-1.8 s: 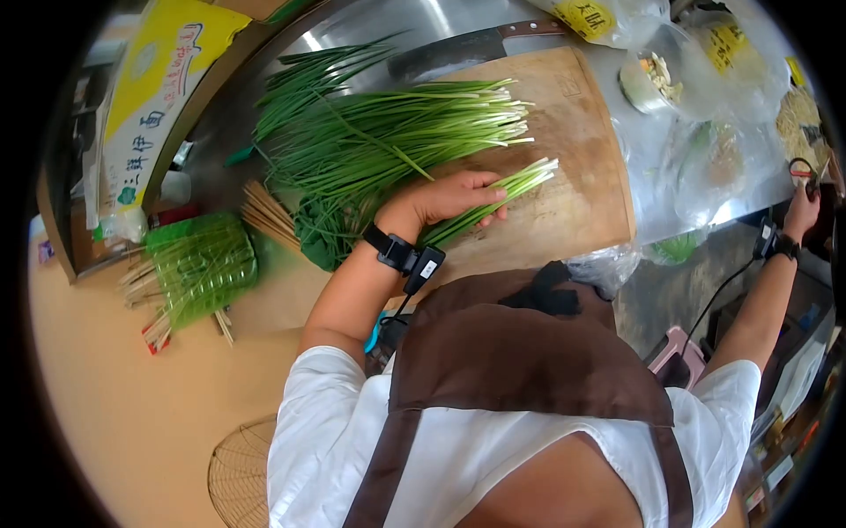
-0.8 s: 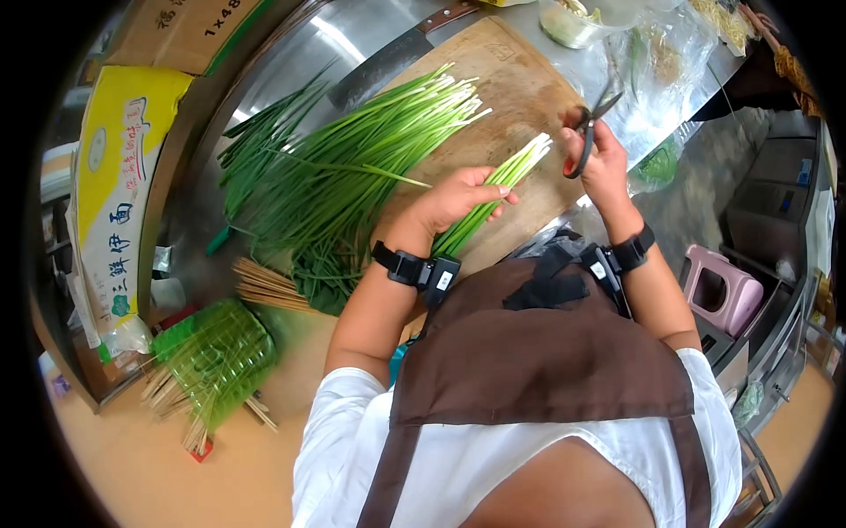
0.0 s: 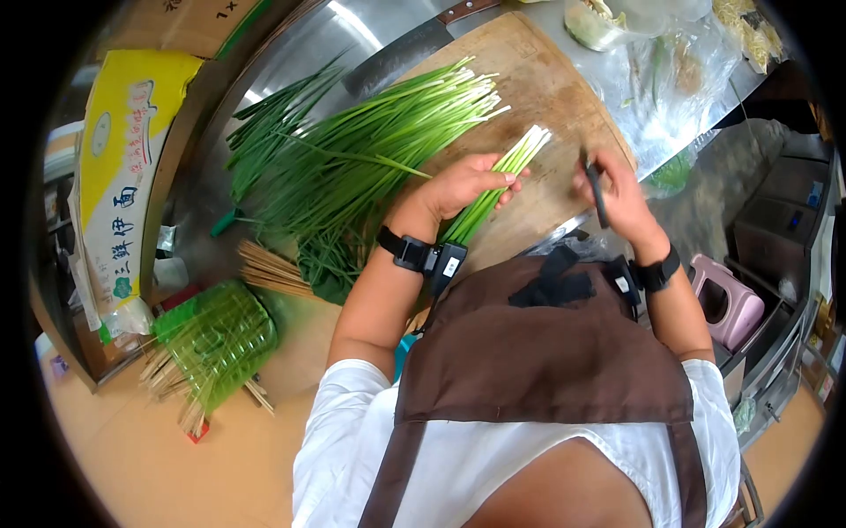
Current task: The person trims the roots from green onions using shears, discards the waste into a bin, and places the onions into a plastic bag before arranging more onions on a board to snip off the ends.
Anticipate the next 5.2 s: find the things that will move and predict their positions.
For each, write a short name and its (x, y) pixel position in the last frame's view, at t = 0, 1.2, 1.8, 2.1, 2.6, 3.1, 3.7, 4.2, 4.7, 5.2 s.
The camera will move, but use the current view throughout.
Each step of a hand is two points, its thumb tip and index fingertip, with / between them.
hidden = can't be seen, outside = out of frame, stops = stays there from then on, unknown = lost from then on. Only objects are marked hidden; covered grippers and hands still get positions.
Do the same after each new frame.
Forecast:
red and black scissors: (594, 182) (554, 218) (565, 192) (558, 196) (572, 196) (571, 197) (588, 147) (550, 128) (556, 95) (561, 96)
small bunch of green onions: (485, 201) (494, 221) (471, 237) (404, 251) (464, 234) stops
thicker bunch of green onions: hidden hidden hidden hidden (390, 164) (404, 149) (423, 175) (461, 201) (455, 190) (458, 191)
left hand: (514, 178)/(528, 177) (528, 197)/(536, 207) (518, 216)/(510, 214) (477, 230)/(483, 209) (421, 165)/(423, 157) (439, 150)/(436, 124) (481, 181)/(469, 184) (504, 187)/(513, 192) (489, 171)/(508, 160) (494, 170)/(507, 162)
right hand: (575, 181)/(582, 170) (543, 226)/(565, 237) (553, 199)/(567, 218) (550, 206)/(570, 222) (562, 205)/(577, 221) (560, 207)/(574, 224) (563, 160)/(564, 170) (525, 138)/(527, 140) (566, 106)/(574, 95) (519, 136)/(529, 125)

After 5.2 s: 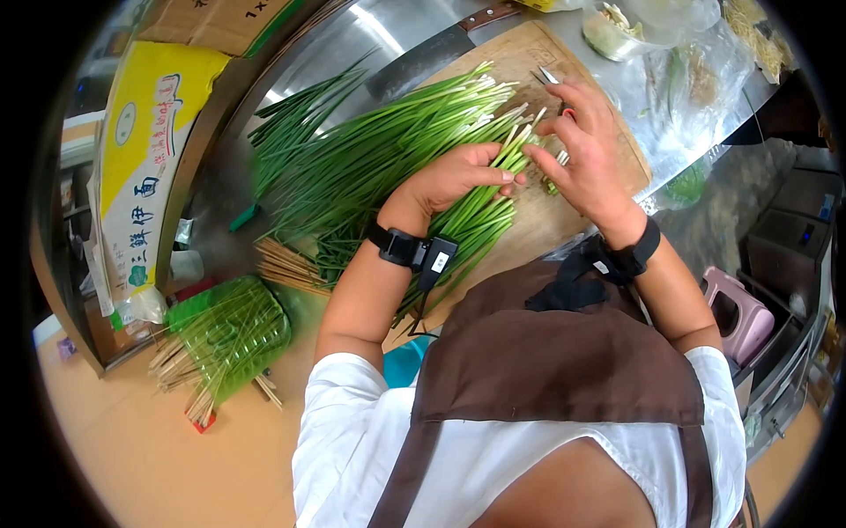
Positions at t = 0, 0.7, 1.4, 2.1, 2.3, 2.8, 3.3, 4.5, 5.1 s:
thicker bunch of green onions: (478, 195) (486, 195) (479, 193) (486, 187) (487, 190) (488, 197) (490, 201) (499, 208) (505, 202)
left hand: (514, 176)/(526, 168) (523, 182)/(530, 177) (515, 173)/(527, 160) (522, 163)/(530, 154) (524, 168)/(529, 159) (525, 171)/(532, 158) (531, 176)/(540, 167) (530, 203)/(529, 204) (535, 190)/(541, 195)
right hand: (538, 144)/(548, 133) (570, 112)/(553, 84) (535, 165)/(544, 168) (537, 158)/(541, 147) (531, 160)/(536, 155) (547, 142)/(557, 124) (534, 155)/(539, 150) (574, 125)/(531, 114) (568, 155)/(552, 121)

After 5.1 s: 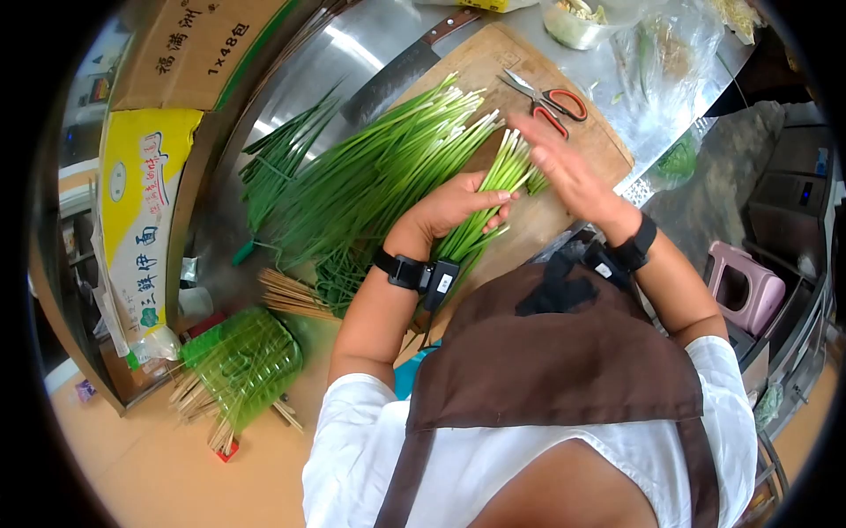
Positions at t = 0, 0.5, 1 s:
red and black scissors: (543, 102) (542, 101) (574, 113)
right hand: (535, 156)/(517, 124) (556, 117)/(560, 97) (574, 119)/(582, 125)

